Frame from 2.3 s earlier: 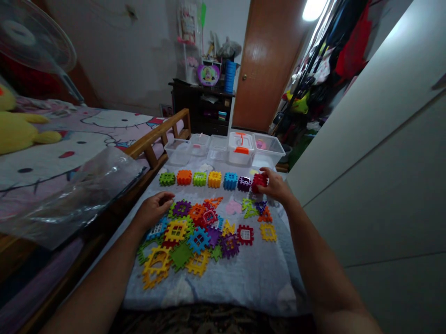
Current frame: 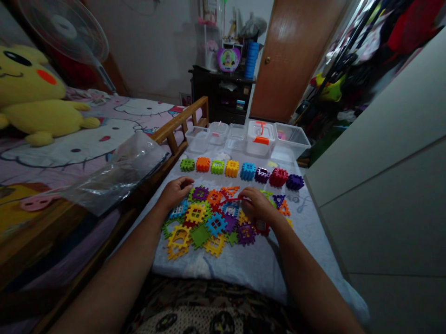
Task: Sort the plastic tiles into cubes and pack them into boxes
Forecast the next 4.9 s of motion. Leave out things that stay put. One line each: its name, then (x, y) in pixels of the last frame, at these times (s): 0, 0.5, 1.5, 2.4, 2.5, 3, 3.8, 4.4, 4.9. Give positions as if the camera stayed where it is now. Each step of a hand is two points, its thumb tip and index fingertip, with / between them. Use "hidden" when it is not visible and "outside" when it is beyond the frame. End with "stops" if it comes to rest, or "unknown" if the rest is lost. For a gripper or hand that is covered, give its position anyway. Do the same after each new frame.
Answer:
red window tile: (233, 199) (249, 198) (250, 199) (250, 199) (250, 199) (250, 199) (251, 198) (280, 173) (280, 173)
red tile with lettering: (261, 226) (261, 226) (262, 216) (263, 211) (263, 210) (255, 196) (252, 195) (281, 170) (281, 170)
right hand: (244, 200)/(237, 200) (254, 194)/(246, 187) (267, 211)/(262, 207) (267, 208)/(267, 200) (262, 213)/(265, 203) (252, 203)/(254, 194) (252, 202)/(254, 193) (282, 176)/(282, 168) (280, 180)/(280, 167)

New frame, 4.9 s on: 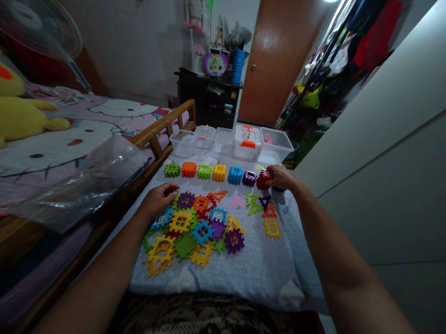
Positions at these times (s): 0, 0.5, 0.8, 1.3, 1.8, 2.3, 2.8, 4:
blue four-pane window tile: (203, 231) (203, 231) (203, 231) (203, 231) (203, 231) (203, 231) (203, 231) (221, 222)
blue cut-out tile: (162, 219) (162, 219) (162, 219) (162, 219) (162, 219) (164, 216) hidden (191, 209)
yellow four-pane window tile: (180, 221) (180, 221) (180, 221) (180, 221) (180, 221) (180, 221) (183, 220) (207, 213)
purple window tile: (185, 199) (185, 199) (185, 199) (185, 199) (185, 199) (185, 199) (185, 199) (194, 190)
yellow arch tile: (162, 252) (162, 252) (162, 252) (162, 252) (162, 252) (162, 252) (173, 253) (191, 236)
solid green tile: (185, 245) (185, 245) (185, 245) (185, 245) (185, 245) (185, 245) (187, 244) (210, 235)
left hand: (180, 193)/(179, 190) (180, 193)/(179, 190) (179, 193)/(179, 190) (179, 193)/(179, 190) (180, 192)/(180, 189) (176, 229)/(178, 197) (186, 267)/(189, 214) (197, 191)/(198, 186)
right hand: (266, 183)/(266, 170) (268, 181)/(270, 165) (261, 200)/(258, 194) (249, 204)/(247, 200) (231, 215)/(230, 207) (226, 223)/(225, 213) (211, 248)/(208, 219) (213, 229)/(211, 209)

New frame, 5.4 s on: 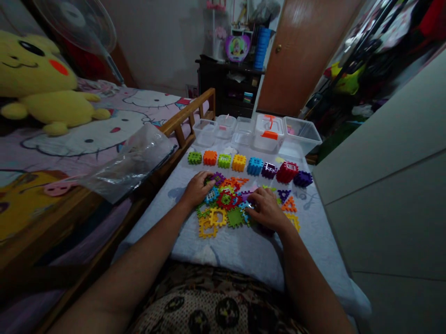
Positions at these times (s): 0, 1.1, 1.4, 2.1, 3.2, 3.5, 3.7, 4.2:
blue four-pane window tile: (246, 211) (250, 205) (261, 192) (210, 195) (209, 196) (213, 191) (244, 165) (256, 162)
blue cut-out tile: (212, 195) (211, 195) (211, 195) (209, 198) (209, 199) (213, 193) (244, 167) (255, 164)
left hand: (214, 181)/(215, 177) (209, 180)/(214, 176) (208, 180)/(213, 175) (204, 176)/(209, 172) (204, 177)/(209, 173) (205, 177)/(208, 173) stops
right hand: (246, 208)/(248, 204) (249, 212)/(248, 198) (256, 198)/(258, 186) (210, 204)/(209, 189) (217, 202)/(209, 190) (218, 199)/(215, 182) (244, 175)/(244, 160) (258, 167)/(258, 156)

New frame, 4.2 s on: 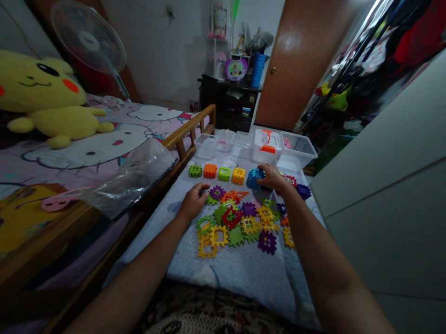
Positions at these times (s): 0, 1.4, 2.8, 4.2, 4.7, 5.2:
yellow four-pane window tile: (249, 225) (249, 225) (263, 210) (264, 207) (263, 206) (246, 205)
left hand: (208, 193)/(210, 188) (210, 195)/(213, 190) (210, 195)/(213, 191) (210, 196)/(213, 191) (211, 196)/(213, 191) (231, 210)/(234, 193)
right hand: (258, 180)/(257, 169) (264, 216)/(259, 201) (262, 206)/(261, 208) (263, 211)/(266, 206) (261, 210)/(265, 205) (244, 213)/(243, 198)

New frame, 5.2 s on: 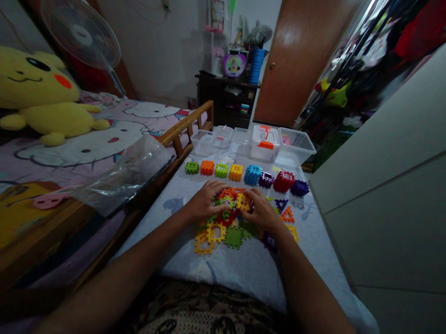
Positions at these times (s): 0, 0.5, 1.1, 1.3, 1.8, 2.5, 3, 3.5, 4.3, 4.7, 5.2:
yellow four-pane window tile: (243, 201) (240, 202) (239, 201) (237, 189) (238, 168) stops
purple window tile: (215, 190) (215, 190) (215, 190) (215, 190) (215, 190) (215, 190) (214, 189) (224, 190) (232, 200) (233, 200) (254, 192)
solid purple tile: (246, 207) (246, 207) (246, 207) (246, 207) (246, 207) (246, 207) (246, 207) (246, 207) (253, 201) stops
left hand: (227, 206)/(231, 189) (236, 211)/(244, 195) (237, 210)/(241, 196) (235, 196)/(238, 184) (233, 173)/(238, 164) (228, 172)/(233, 160) (216, 197)/(216, 185) (223, 200)/(226, 184) (213, 188)/(214, 186) (217, 193)/(220, 190) (217, 195)/(219, 190)
right hand: (241, 210)/(240, 195) (240, 211)/(241, 191) (242, 210)/(240, 195) (245, 207)/(245, 191) (257, 200)/(255, 192) (258, 200)/(256, 194) (254, 202)/(251, 198) (251, 211)/(246, 198) (257, 196)/(255, 198) (237, 207)/(236, 192) (254, 198)/(254, 186)

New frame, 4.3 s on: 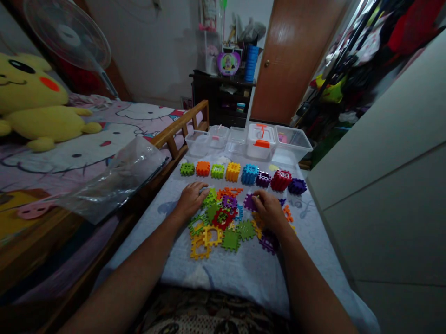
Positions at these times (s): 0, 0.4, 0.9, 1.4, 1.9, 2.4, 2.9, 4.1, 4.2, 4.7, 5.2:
purple window tile: (229, 201) (230, 201) (251, 192) (252, 199) (252, 199) (273, 172) (265, 173) stops
solid purple tile: (250, 201) (250, 201) (249, 200) (251, 201) (251, 201) (273, 174) (264, 174) (265, 175) hidden hidden hidden
left hand: (209, 190)/(210, 188) (213, 194)/(216, 191) (213, 197)/(215, 192) (213, 198)/(215, 191) (212, 198)/(214, 192) (212, 198)/(214, 192) (212, 198)/(214, 192) (212, 196)/(213, 191) stops
right hand: (254, 196)/(252, 198) (233, 208)/(232, 193) (251, 198)/(250, 186) (256, 207)/(251, 192) (251, 208)/(249, 194) (270, 180)/(271, 168) (264, 179)/(265, 170) (299, 184)/(297, 179) (298, 192)/(294, 189) (283, 203)/(280, 201) (277, 202)/(273, 199)

